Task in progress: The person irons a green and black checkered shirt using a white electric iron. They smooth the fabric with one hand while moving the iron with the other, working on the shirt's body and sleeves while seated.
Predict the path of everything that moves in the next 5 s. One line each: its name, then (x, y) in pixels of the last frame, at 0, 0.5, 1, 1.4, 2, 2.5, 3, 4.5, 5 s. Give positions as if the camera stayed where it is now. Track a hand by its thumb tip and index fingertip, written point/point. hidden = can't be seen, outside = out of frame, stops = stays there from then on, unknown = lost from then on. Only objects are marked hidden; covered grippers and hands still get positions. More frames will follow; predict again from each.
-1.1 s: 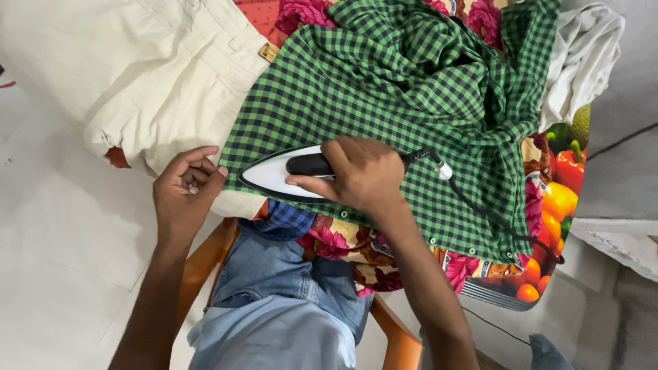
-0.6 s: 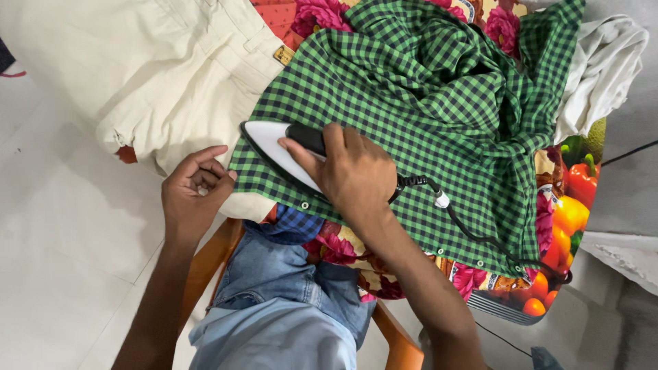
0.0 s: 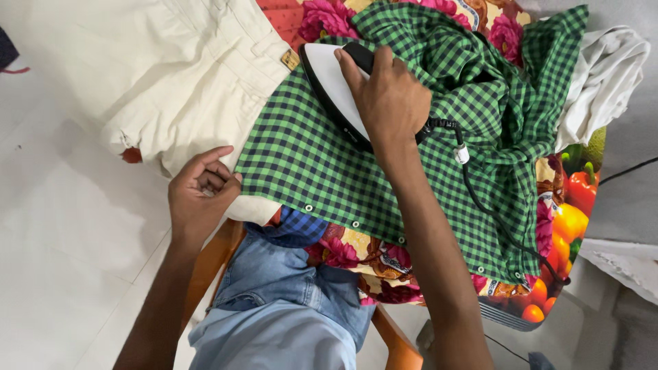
white electric iron with black handle: (355, 90) (372, 121) (432, 200) (437, 200) (451, 174) (480, 211) (501, 206) (400, 198) (441, 229)
left hand: (239, 179)/(232, 149) (234, 177)/(227, 147) (238, 177)/(225, 153) (347, 193)/(339, 153) (346, 190)/(338, 149) (346, 188)/(337, 147) (347, 186)/(338, 148) (320, 176)/(325, 148) (319, 178)/(324, 149)
right hand: (340, 56)/(381, 68) (357, 89)/(397, 102) (422, 175)/(457, 197) (429, 178)/(463, 201) (448, 147)/(478, 171) (483, 182)/(509, 210) (509, 176)/(534, 207) (378, 187)/(420, 193) (423, 223)/(466, 230)

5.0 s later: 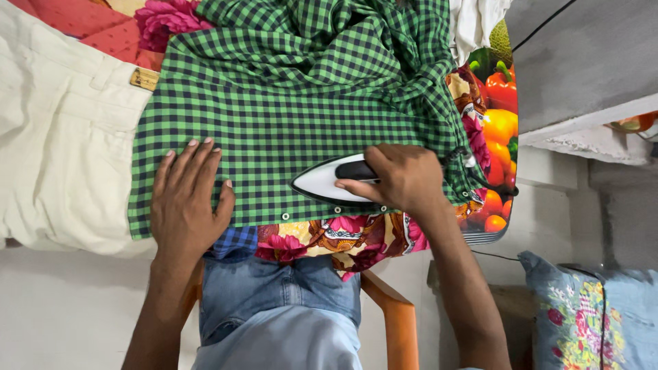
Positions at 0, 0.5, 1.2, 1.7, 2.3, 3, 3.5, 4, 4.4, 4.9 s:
white electric iron with black handle: (356, 180) (344, 162) (311, 132) (363, 157) (365, 120) (361, 157) (320, 129) (278, 101) (294, 119) (302, 155)
left hand: (224, 181)/(216, 152) (223, 175)/(220, 146) (219, 183)/(215, 154) (220, 182)/(217, 155) (218, 178)/(218, 153) (196, 68)/(166, 57) (188, 52)/(172, 58) (184, 56)/(169, 61) stops
right hand: (338, 181)/(378, 170) (328, 166)/(369, 159) (285, 112)/(327, 114) (347, 137)/(386, 144) (353, 95)/(391, 106) (345, 150)/(383, 145) (297, 120)/(339, 114) (246, 79)/(294, 82) (266, 107)/(309, 98) (283, 163)/(323, 140)

